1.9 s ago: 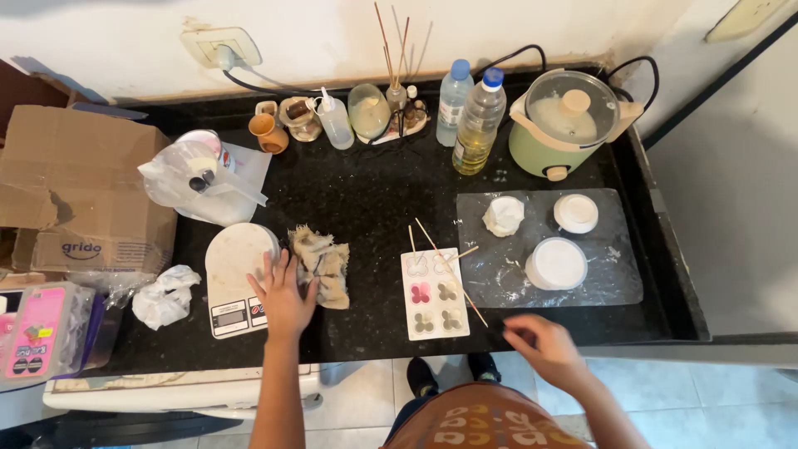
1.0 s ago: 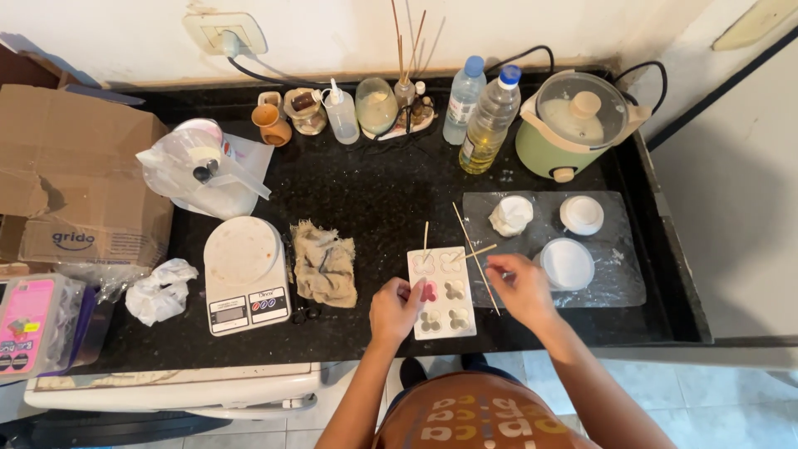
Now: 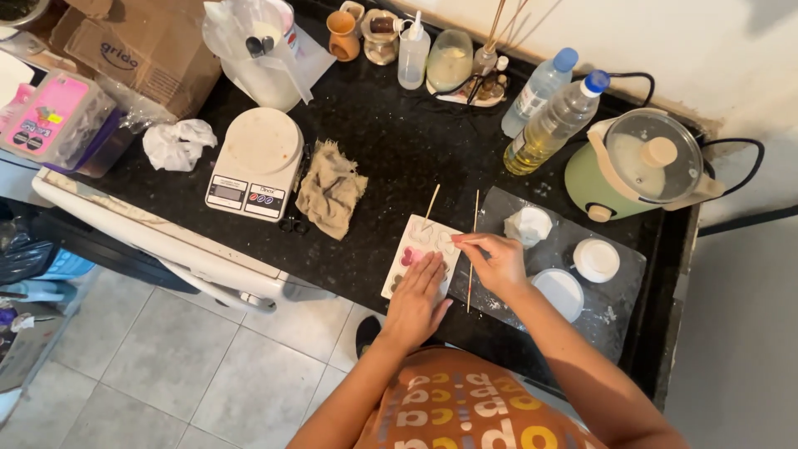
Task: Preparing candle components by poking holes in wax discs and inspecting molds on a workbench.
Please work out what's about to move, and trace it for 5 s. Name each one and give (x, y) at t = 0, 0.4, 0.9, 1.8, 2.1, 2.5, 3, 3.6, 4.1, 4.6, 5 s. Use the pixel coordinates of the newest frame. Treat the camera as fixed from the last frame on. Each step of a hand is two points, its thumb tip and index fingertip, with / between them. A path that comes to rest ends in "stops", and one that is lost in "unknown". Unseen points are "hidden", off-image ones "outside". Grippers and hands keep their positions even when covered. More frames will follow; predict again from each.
red-stained wooden skewer: (473, 252) (473, 252) (473, 252) (473, 252) (473, 252) (473, 252) (473, 252) (440, 167) (421, 174) stops
wooden skewer: (474, 237) (480, 234) (481, 230) (456, 247) (456, 247) (456, 247) (456, 247) (436, 162) (414, 172) stops
wooden skewer: (431, 205) (431, 205) (431, 205) (431, 205) (432, 204) (443, 194) (475, 230) (443, 166) (416, 158) stops
left hand: (452, 300)/(444, 265) (449, 299)/(444, 266) (448, 300)/(444, 266) (433, 291)/(417, 252) (433, 291)/(420, 252) (434, 290)/(420, 252) (435, 290)/(421, 252) (423, 284)/(412, 249) (406, 234)/(407, 234) (404, 232)/(404, 237) (401, 233)/(400, 237)
right hand: (455, 244)/(457, 244) (457, 237)/(465, 241) (463, 235)/(459, 232) (430, 227)/(428, 206) (416, 219)/(413, 216) (420, 207)/(416, 200) (466, 260)/(481, 255) (459, 186)/(462, 186) (439, 220)/(445, 224) (438, 236)/(442, 236) (437, 236)/(439, 234)

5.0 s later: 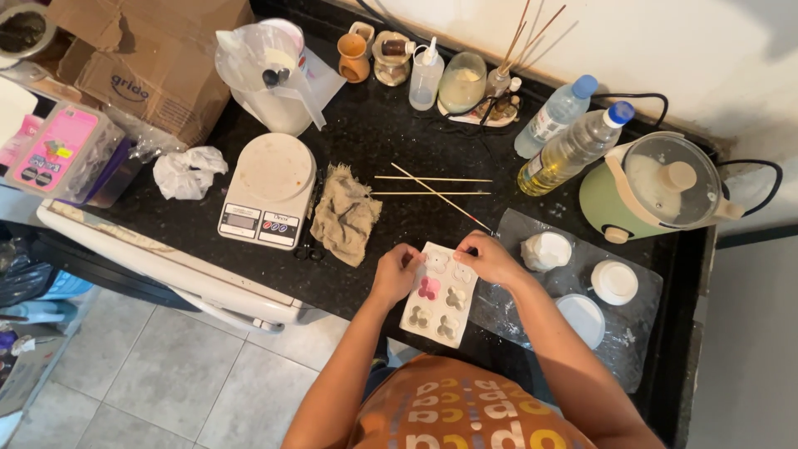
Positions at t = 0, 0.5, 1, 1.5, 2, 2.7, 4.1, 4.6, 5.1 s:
white silicone flower mold: (439, 296) (439, 293) (442, 294) (442, 296) (444, 291) (443, 295) (442, 267) (472, 258) (517, 282)
white flower-shaped wax piece: (436, 262) (432, 260) (436, 261) (439, 263) (443, 261) (440, 260) (434, 235) (454, 220) (505, 250)
left hand: (421, 257)/(419, 261) (433, 277)/(418, 279) (431, 282)/(422, 279) (431, 273)/(429, 273) (424, 268)/(423, 270) (422, 267)/(421, 272) (423, 232)/(421, 235) (436, 220)/(437, 221) (481, 249)/(475, 256)
right hand: (456, 260)/(458, 257) (435, 249)/(436, 248) (433, 239)/(438, 239) (447, 254)/(447, 253) (446, 244)/(445, 249) (444, 245)/(443, 249) (446, 242)/(455, 233) (471, 233)/(465, 203) (518, 262)/(523, 240)

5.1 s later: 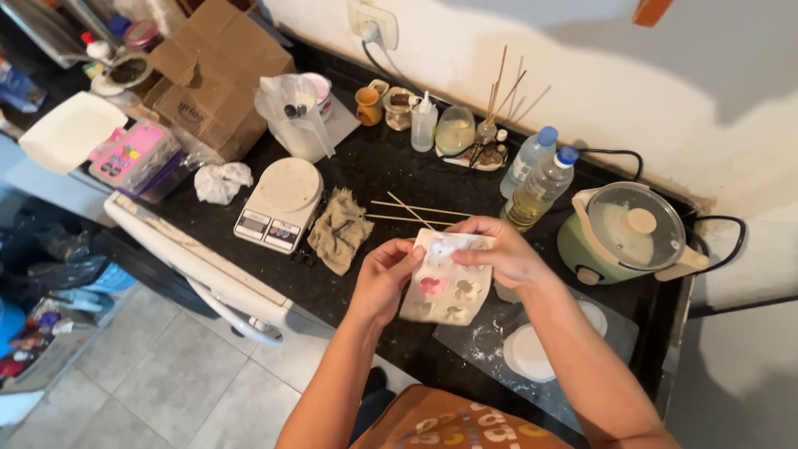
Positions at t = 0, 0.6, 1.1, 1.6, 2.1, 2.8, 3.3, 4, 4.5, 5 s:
white silicone flower mold: (446, 279) (426, 276) (417, 274) (429, 262) (423, 244) (420, 255) (436, 249) (434, 254) stops
white flower-shaped wax piece: (439, 251) (424, 237) (421, 244) (423, 244) (414, 250) (413, 270) (411, 275) stops
left hand: (422, 250)/(419, 257) (400, 230)/(405, 237) (401, 226)/(405, 235) (407, 220)/(408, 224) (394, 245)/(395, 250) (393, 268)/(392, 273) (398, 278)/(395, 278) (395, 273)/(396, 276) (394, 268)/(395, 274) (401, 276)/(401, 283)
right hand: (451, 263)/(458, 246) (438, 245)/(444, 236) (424, 247)/(431, 238) (424, 233)/(428, 218) (401, 287)/(401, 276) (422, 268)/(410, 282) (421, 269)/(427, 280) (428, 271)/(432, 271) (432, 271)/(433, 270) (429, 267)/(430, 277)

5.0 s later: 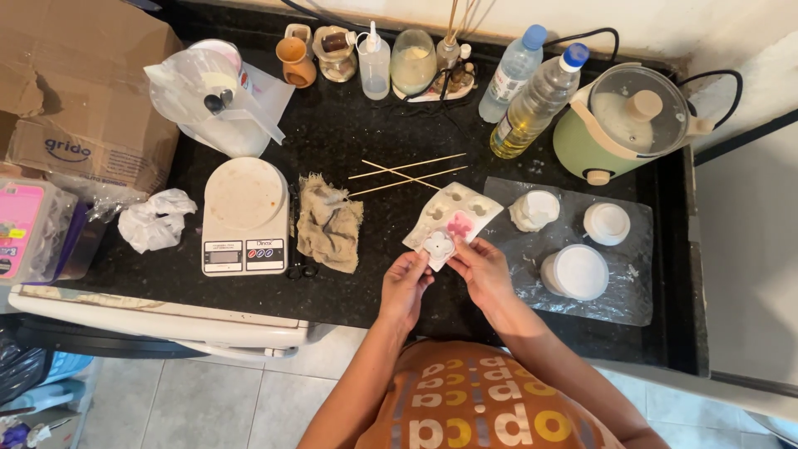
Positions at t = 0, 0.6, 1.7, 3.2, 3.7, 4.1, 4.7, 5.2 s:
white silicone flower mold: (453, 221) (443, 222) (438, 218) (439, 227) (434, 233) (429, 240) stops
white flower-shaped wax piece: (438, 248) (436, 252) (439, 254) (457, 151) (457, 151) (454, 141) (478, 228) (485, 236)
left hand: (425, 253)/(426, 260) (424, 268)/(422, 270) (424, 255)/(422, 258) (415, 254)/(414, 262) (423, 262)/(411, 260) (419, 270)/(410, 267) (414, 270)/(411, 264) (410, 271)/(409, 268)
right hand: (454, 234)/(459, 243) (455, 227)/(463, 243) (448, 236)/(451, 241) (440, 251)/(442, 253) (454, 175)/(474, 157) (465, 148)/(455, 135) (506, 227)/(444, 192) (514, 237)/(453, 192)

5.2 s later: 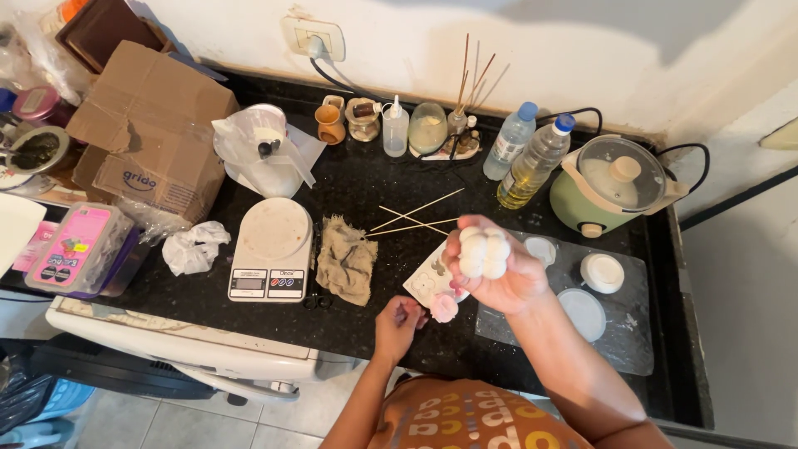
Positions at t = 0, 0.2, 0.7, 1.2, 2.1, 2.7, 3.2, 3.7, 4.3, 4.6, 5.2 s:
wooden skewer: (416, 226) (416, 226) (416, 226) (407, 220) (516, 254) (506, 255) (498, 256) (505, 256) (512, 254) (499, 257) (498, 262)
white flower-shaped wax piece: (483, 252) (472, 242) (402, 288) (380, 269) (413, 267) (408, 261) (432, 266) (431, 267) (427, 269) (423, 266) (405, 241)
left hand: (418, 308)/(416, 305) (417, 302)/(408, 280) (421, 301)/(401, 270) (368, 267)/(394, 264) (401, 261)/(427, 261) (418, 263)/(414, 249) (462, 280)/(434, 246) (455, 280)/(432, 249) (452, 281)/(428, 249) (449, 275)/(427, 245) (405, 231)/(413, 239)
right hand: (507, 256)/(457, 220) (491, 237)/(450, 227) (437, 233)/(436, 227) (424, 223)/(426, 223) (482, 262)/(485, 257) (494, 257)/(491, 257) (503, 253)/(496, 257) (511, 249)/(506, 252) (512, 248)/(508, 250) (500, 255)/(501, 273) (461, 259)/(475, 265)

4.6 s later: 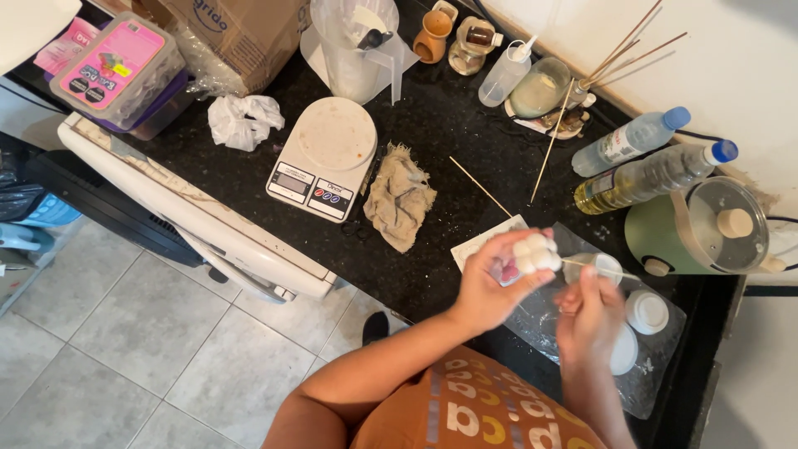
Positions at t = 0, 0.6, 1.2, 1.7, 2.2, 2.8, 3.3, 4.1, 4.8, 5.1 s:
white silicone flower mold: (486, 244) (486, 244) (486, 244) (486, 244) (486, 244) (486, 244) (486, 244) (486, 244) (486, 244) (502, 257)
wooden skewer: (598, 271) (595, 276) (608, 270) (646, 283) (663, 284) (666, 275) (655, 270) (651, 231) (518, 186) (518, 186)
white flower-shaped wax piece: (535, 254) (490, 209) (490, 205) (516, 209) (523, 215) (524, 223) (518, 220) (458, 175) stops
left hand: (554, 275)/(542, 231) (497, 198)/(494, 208) (485, 206)/(496, 200) (517, 220)/(516, 193) (521, 222)/(530, 199) (513, 228)/(537, 205) (509, 226)/(529, 203) (464, 183)/(453, 160) (452, 266)/(445, 260) (489, 283)/(462, 273)
right hand: (592, 266)/(586, 286) (551, 255)/(559, 265) (604, 269)/(605, 271) (637, 279)/(639, 278) (639, 272)/(635, 269) (644, 260)/(629, 259) (623, 247)/(629, 269) (634, 224)/(639, 225) (517, 230)/(521, 235) (512, 291)/(499, 296)

